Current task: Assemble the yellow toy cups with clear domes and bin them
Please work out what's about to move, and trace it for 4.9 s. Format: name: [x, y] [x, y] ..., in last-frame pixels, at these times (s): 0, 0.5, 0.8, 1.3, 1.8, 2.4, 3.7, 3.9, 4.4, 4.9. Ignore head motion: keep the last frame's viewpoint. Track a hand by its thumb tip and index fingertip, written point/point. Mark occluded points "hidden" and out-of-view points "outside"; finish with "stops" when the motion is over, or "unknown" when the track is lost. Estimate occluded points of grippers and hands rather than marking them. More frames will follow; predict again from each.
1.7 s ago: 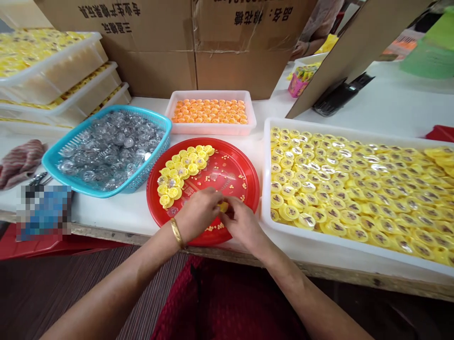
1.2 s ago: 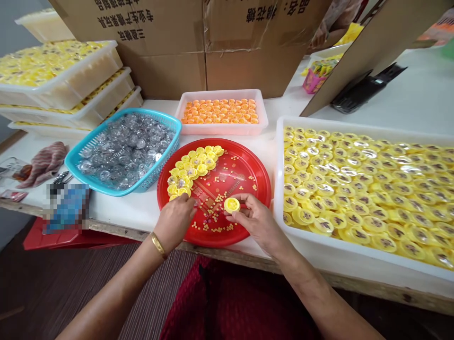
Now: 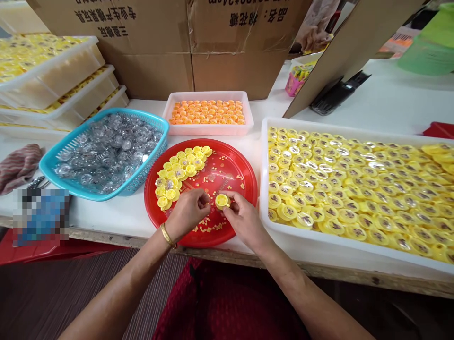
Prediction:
yellow toy cup: [222, 201] [220, 202] [219, 205] [220, 201] [222, 201] [217, 206] [220, 211] [232, 218] [277, 211] [280, 212]
clear plastic dome: hidden hidden hidden [208, 202] [207, 205] [216, 205] [220, 210] [231, 217] [276, 210] [280, 212]
left hand: [207, 206]/[209, 207] [188, 206]/[189, 207] [191, 207]/[194, 210] [206, 202]/[206, 198] [209, 210]/[207, 203] [209, 206]/[217, 203] [221, 211]/[220, 209] [229, 220]/[228, 212] [232, 215]/[233, 211] [220, 214]/[224, 213]
right hand: [223, 207]/[219, 193] [222, 205]/[217, 194] [221, 209]/[216, 196] [223, 203]/[220, 194] [224, 199]/[220, 192] [219, 204]/[216, 199] [222, 210]/[218, 201] [236, 219]/[230, 205] [279, 210]/[277, 209] [281, 208]/[279, 213]

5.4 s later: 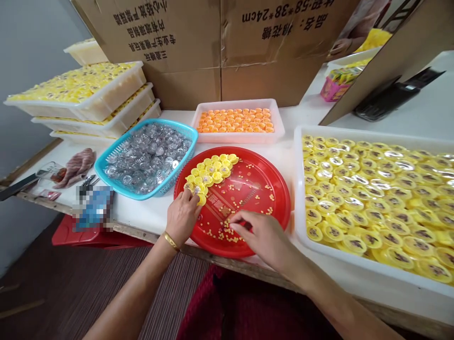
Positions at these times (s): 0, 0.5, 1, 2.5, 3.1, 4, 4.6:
yellow toy cup: [200, 199] [226, 219] [242, 223] [244, 212] stops
clear plastic dome: [200, 219] [200, 219] [200, 219] [232, 212] [240, 209] [240, 208] [247, 212]
left hand: [198, 203]/[197, 203] [224, 221]/[223, 225] [239, 224]/[243, 224] [230, 209]/[229, 214] [238, 205]/[237, 208] [237, 209]/[236, 201] [238, 219]/[253, 203]
right hand: [233, 223]/[230, 226] [231, 221]/[216, 213] [251, 227]/[243, 223] [250, 208]/[245, 202] [255, 209]/[248, 207] [259, 208]/[249, 209] [255, 209]/[247, 208]

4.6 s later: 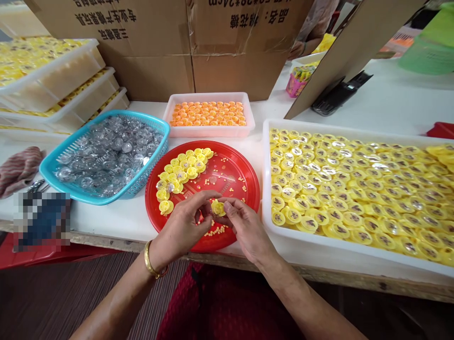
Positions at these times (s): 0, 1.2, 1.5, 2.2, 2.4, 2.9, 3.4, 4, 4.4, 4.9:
yellow toy cup: [219, 208] [223, 204] [222, 204] [219, 202] [219, 202] [222, 203] [220, 207] [249, 221] [320, 211] [322, 223]
clear plastic dome: [217, 206] [221, 204] [222, 204] [220, 203] [220, 203] [223, 202] [221, 207] [252, 222] [328, 212] [330, 224]
left hand: [209, 214]/[223, 196] [219, 214]/[214, 208] [221, 215]/[217, 210] [218, 209]/[216, 207] [219, 208]/[215, 204] [221, 208]/[217, 205] [218, 209]/[210, 200] [248, 216]/[247, 214] [315, 213]/[335, 205] [308, 214]/[311, 220]
right hand: [224, 202]/[218, 202] [229, 201]/[227, 198] [230, 202]/[226, 198] [223, 205]/[222, 200] [223, 205]/[222, 199] [222, 206]/[224, 195] [222, 210]/[219, 199] [254, 215]/[248, 208] [331, 199]/[322, 197] [335, 206]/[318, 208]

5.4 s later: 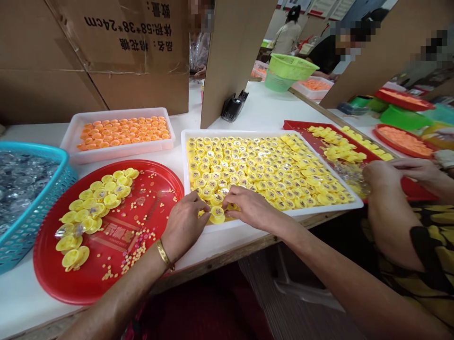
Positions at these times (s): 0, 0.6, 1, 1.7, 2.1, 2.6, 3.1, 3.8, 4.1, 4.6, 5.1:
left hand: [205, 210]/[208, 214] [193, 198]/[194, 203] [201, 209]/[203, 215] [207, 209]/[203, 218] [209, 212]/[207, 218] [207, 210]/[208, 212] [210, 205]/[211, 203] [217, 211]/[215, 211] [217, 215]/[219, 216] [213, 209]/[210, 214] [201, 210]/[204, 214]
right hand: [226, 213]/[223, 209] [217, 218]/[214, 205] [217, 206]/[212, 200] [228, 216]/[223, 211] [229, 209]/[226, 210] [216, 220]/[219, 211] [219, 218]/[222, 211] [217, 217]/[220, 215] [226, 213]/[225, 211] [226, 210]/[222, 210] [251, 186]/[247, 189]

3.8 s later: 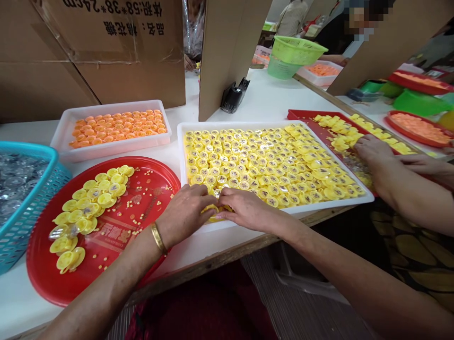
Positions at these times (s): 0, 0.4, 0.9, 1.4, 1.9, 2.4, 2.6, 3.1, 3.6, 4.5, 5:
yellow toy cup: [71, 260] [71, 260] [71, 260] [71, 260] [71, 260] [71, 260] [71, 260] [70, 261] [121, 243] [132, 232] [134, 230]
left hand: [216, 209]/[215, 208] [216, 213]/[219, 214] [212, 206]/[209, 212] [198, 209]/[202, 213] [80, 231]/[88, 227] unknown
right hand: [216, 215]/[220, 213] [226, 211]/[225, 208] [226, 207]/[222, 207] [253, 182]/[248, 185] [142, 223]/[141, 223] unknown

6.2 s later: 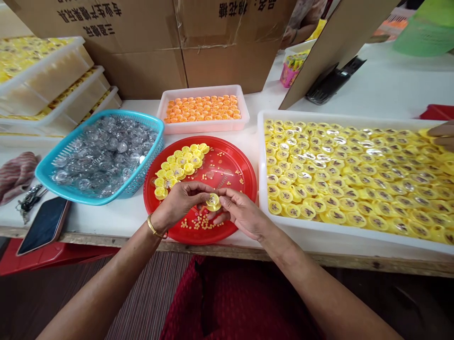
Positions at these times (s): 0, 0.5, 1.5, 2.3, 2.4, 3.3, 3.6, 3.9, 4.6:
yellow toy cup: [213, 202] [212, 204] [225, 204] [270, 121] [267, 123] hidden hidden hidden hidden
clear plastic dome: [212, 199] [212, 201] [235, 201] [272, 118] [268, 120] hidden hidden hidden hidden
yellow toy cup: hidden hidden hidden hidden hidden [200, 162] [201, 162] [200, 163] [211, 181]
left hand: [212, 196]/[215, 193] [212, 196]/[214, 196] [236, 201]/[232, 192] [210, 192]/[211, 192] [208, 192]/[211, 192] [196, 163]/[197, 165] [193, 158]/[194, 161] [182, 163]/[179, 164] [190, 198]/[193, 198]
right hand: [217, 198]/[213, 197] [213, 195]/[211, 202] [232, 197]/[227, 191] [273, 111]/[276, 115] [275, 109]/[278, 114] [203, 164]/[200, 159] [199, 164]/[200, 160] [198, 164]/[200, 161] [214, 186]/[209, 175]

